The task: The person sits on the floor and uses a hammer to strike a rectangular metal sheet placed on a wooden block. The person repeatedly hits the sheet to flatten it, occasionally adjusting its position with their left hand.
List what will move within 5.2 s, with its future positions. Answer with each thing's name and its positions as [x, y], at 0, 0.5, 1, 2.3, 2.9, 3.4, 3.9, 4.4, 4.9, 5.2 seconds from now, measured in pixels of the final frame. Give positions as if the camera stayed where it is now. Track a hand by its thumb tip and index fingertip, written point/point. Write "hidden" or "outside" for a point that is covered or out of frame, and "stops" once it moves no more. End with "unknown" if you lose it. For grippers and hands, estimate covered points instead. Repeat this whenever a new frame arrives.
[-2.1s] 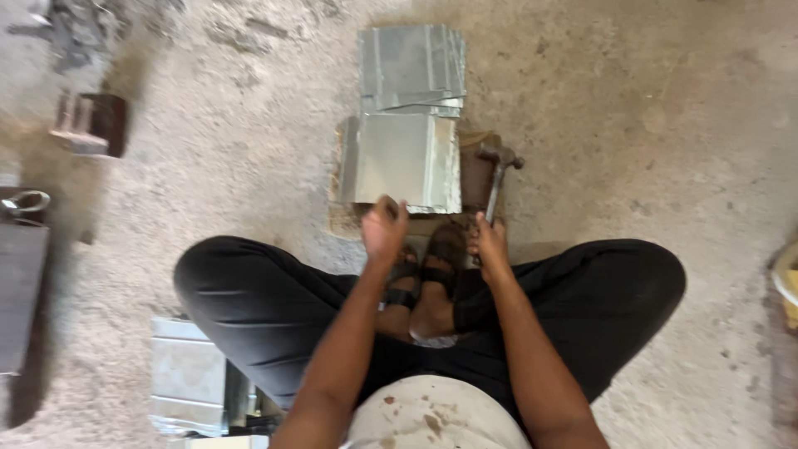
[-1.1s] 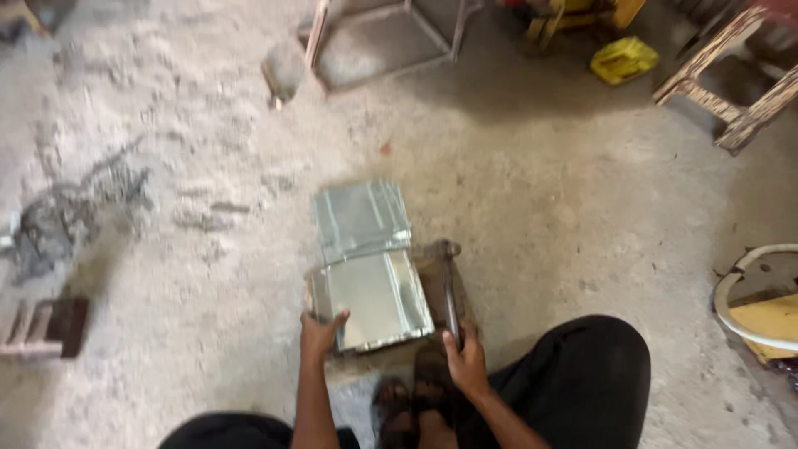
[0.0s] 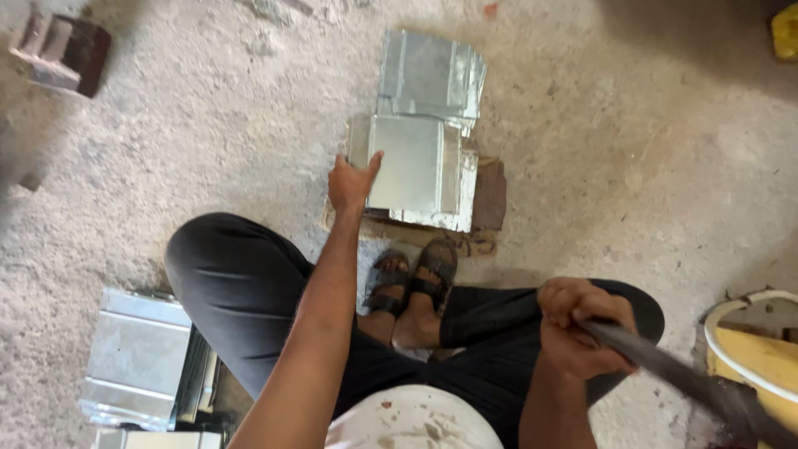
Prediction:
ball-peen hammer: [686, 378] [545, 188] [470, 218] [470, 203] [470, 198] [694, 296] [701, 200] [530, 119] [470, 173] [662, 124]
ribbed galvanized metal sheet: [405, 163] [402, 155] [400, 161] [401, 166] [402, 170] [403, 181] [408, 184] [408, 187] [406, 193] [411, 194]
left hand: [382, 154]/[347, 161] [380, 149]/[345, 157] [379, 152]/[344, 160] [377, 160]/[348, 175] [379, 164]/[347, 177] [380, 174]/[349, 186] [386, 179]/[356, 193] stops
right hand: [618, 358]/[568, 310] [533, 263]/[505, 277] [477, 266]/[470, 286] [488, 247]/[476, 265] [481, 243]/[467, 256] [588, 266]/[557, 241] [660, 245]/[596, 233] [549, 196]/[520, 216] [488, 205]/[480, 229] [602, 199]/[560, 206]

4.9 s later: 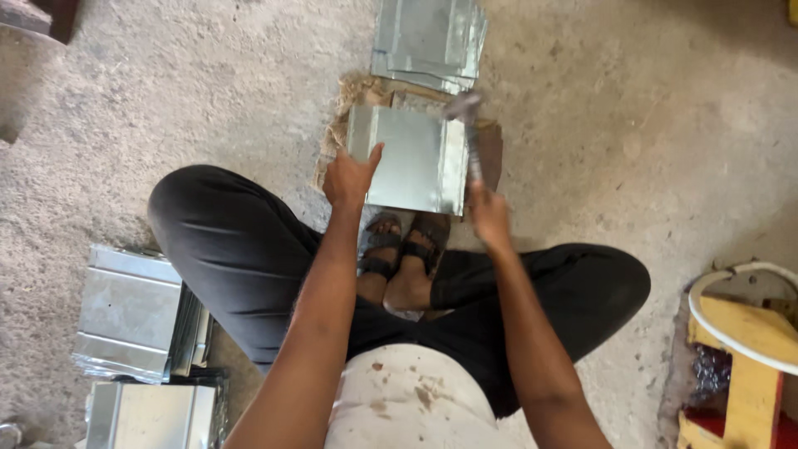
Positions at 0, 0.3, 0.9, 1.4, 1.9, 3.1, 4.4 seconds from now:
ball-peen hammer: [473, 140] [685, 94] [598, 98] [564, 109] [487, 139] [493, 159] [479, 187]
ribbed galvanized metal sheet: [405, 160] [411, 161] [413, 158] [410, 146] [407, 149] [405, 137] [407, 123]
left hand: [385, 147]/[352, 158] [388, 149]/[354, 160] [388, 147]/[352, 157] [383, 141]/[351, 153] [381, 135]/[352, 144] [378, 123]/[349, 140] [378, 107]/[349, 121]
right hand: [490, 175]/[481, 199] [612, 173]/[566, 179] [569, 191]/[533, 198] [555, 187]/[534, 204] [498, 195]/[487, 220] [485, 220]/[484, 224] [481, 243]/[478, 254]

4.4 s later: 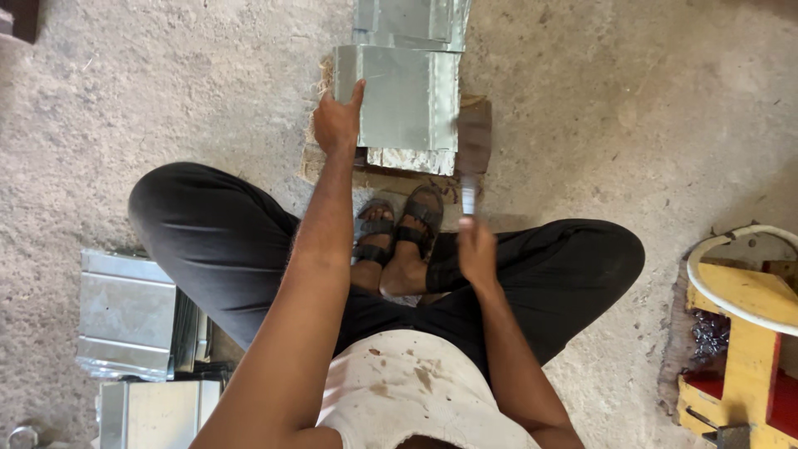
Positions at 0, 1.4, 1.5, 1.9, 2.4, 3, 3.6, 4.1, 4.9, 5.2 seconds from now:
ball-peen hammer: [471, 162] [486, 94] [505, 90] [500, 138] [494, 149] [498, 147] [576, 124] [458, 112] [571, 39] [688, 166]
ribbed galvanized metal sheet: [395, 99] [397, 141] [395, 142] [397, 105] [405, 114] [393, 126] stops
left hand: [364, 83]/[336, 99] [365, 125]/[339, 144] [356, 124]/[336, 146] [409, 175]/[405, 175] [377, 94]/[343, 86] [361, 161]/[329, 163] [376, 116]/[330, 110] [370, 113]/[327, 113] [372, 111]/[332, 112] [371, 106]/[333, 110]
right hand: [476, 218]/[473, 231] [491, 157]/[480, 180] [504, 162]/[490, 184] [496, 174]/[485, 192] [489, 183]/[478, 200] [487, 184]/[477, 203] [530, 198]/[514, 197] [466, 162]/[467, 176] [545, 149]/[530, 171] [560, 173]/[547, 170]

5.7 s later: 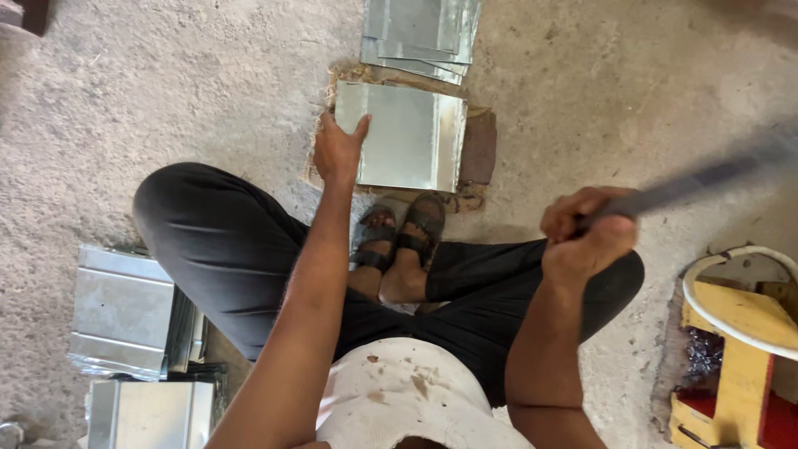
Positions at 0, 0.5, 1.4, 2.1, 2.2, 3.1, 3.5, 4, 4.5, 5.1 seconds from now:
ball-peen hammer: [704, 181] [528, 96] [676, 238] [665, 251] [509, 167] [573, 112] [469, 182] [638, 285] [703, 254] [668, 249]
ribbed galvanized metal sheet: [398, 136] [395, 131] [392, 137] [394, 130] [394, 131] [390, 118] [395, 124] stops
left hand: [368, 119]/[332, 123] [367, 120]/[327, 117] [367, 122]/[328, 126] [368, 116]/[327, 117] [368, 115]/[327, 117] [365, 106]/[326, 109] [366, 103]/[327, 108] [367, 103]/[328, 108] [375, 112]/[323, 104] [374, 110]/[323, 102]
right hand: [614, 227]/[583, 207] [522, 199]/[506, 212] [566, 234]/[549, 217] [553, 242]/[546, 231] [481, 219]/[485, 227] [541, 221]/[522, 228] [470, 231]/[473, 246] [529, 276]/[529, 257] [574, 282]/[551, 265] [550, 290]/[530, 274]

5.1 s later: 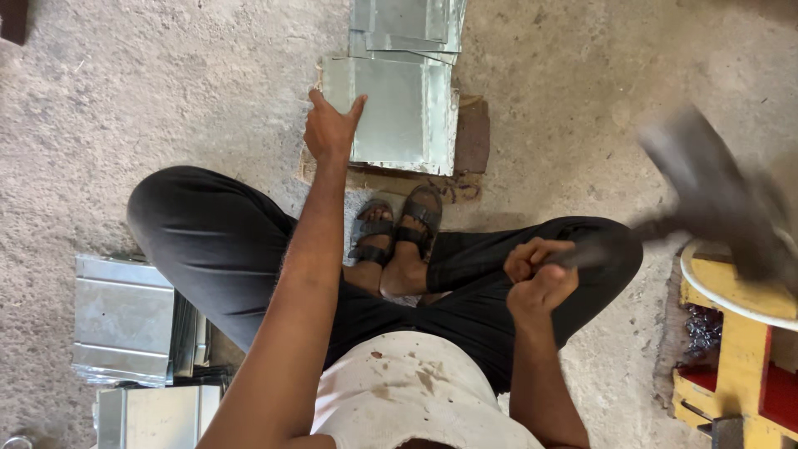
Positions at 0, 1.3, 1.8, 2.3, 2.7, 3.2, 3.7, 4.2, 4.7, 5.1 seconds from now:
ball-peen hammer: [667, 224] [619, 120] [534, 64] [480, 106] [490, 140] [488, 149] [505, 133] [434, 110] [412, 119] [431, 136]
ribbed galvanized metal sheet: [387, 112] [391, 137] [389, 144] [385, 141] [386, 137] outside outside stops
ribbed galvanized metal sheet with dark spot: [123, 317] [123, 317] [123, 317] [123, 317] [123, 317] [123, 317] [123, 317] [123, 317] [117, 318] [77, 315]
left hand: [366, 99]/[314, 95] [366, 123]/[318, 117] [367, 132]/[320, 127] [362, 130]/[315, 126] [315, 117]/[314, 124] outside/[300, 11] [223, 158]/[214, 151] [192, 301]/[162, 309] [177, 285]/[171, 287] [38, 317]/[50, 318]
right hand: [549, 272]/[528, 257] [539, 210]/[518, 203] [514, 167]/[498, 187] [488, 170]/[475, 190] [468, 182]/[472, 195] [467, 193]/[472, 204] [489, 181]/[488, 198] [436, 174]/[444, 186] [418, 185]/[433, 194] [429, 187]/[437, 194]

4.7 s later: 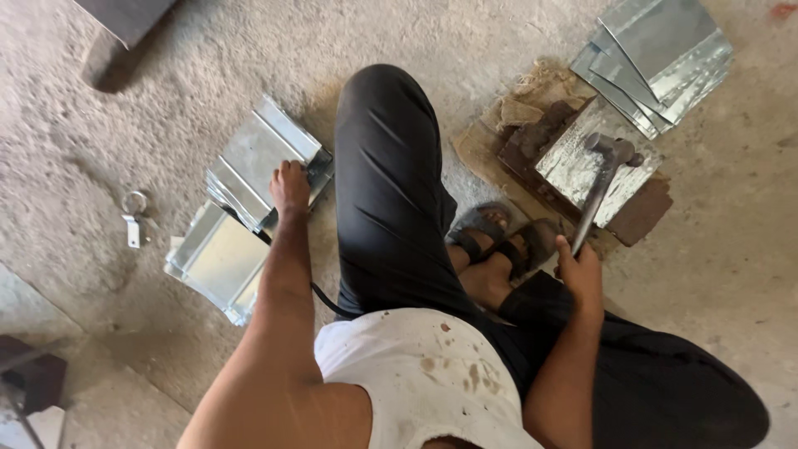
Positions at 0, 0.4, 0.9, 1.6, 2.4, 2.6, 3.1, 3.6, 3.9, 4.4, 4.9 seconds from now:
ball-peen hammer: [600, 185] [607, 209] [592, 238] [606, 252] [591, 246] [688, 268] [621, 239] outside [636, 242] [795, 433] outside
ribbed galvanized metal sheet with dark spot: [262, 158] [276, 135] outside [596, 137] [628, 133] [629, 137] [629, 137] [627, 145] [627, 137] [616, 142] [615, 146]
left hand: [305, 169]/[300, 167] [239, 115]/[243, 122] outside [561, 118]/[535, 111] [607, 140]/[571, 126] [609, 143]/[573, 127] [610, 144]/[572, 127] [605, 149]/[566, 127] [604, 141]/[566, 116] [591, 141]/[552, 126] [590, 145]/[554, 132]
right hand: [560, 239]/[562, 255] [571, 248]/[568, 258] [575, 268]/[561, 277] [570, 283]/[568, 282] [578, 270]/[557, 282] [660, 308]/[619, 297] [622, 278]/[605, 277] outside/[795, 394] [631, 283]/[600, 287] [710, 363]/[693, 329] outside

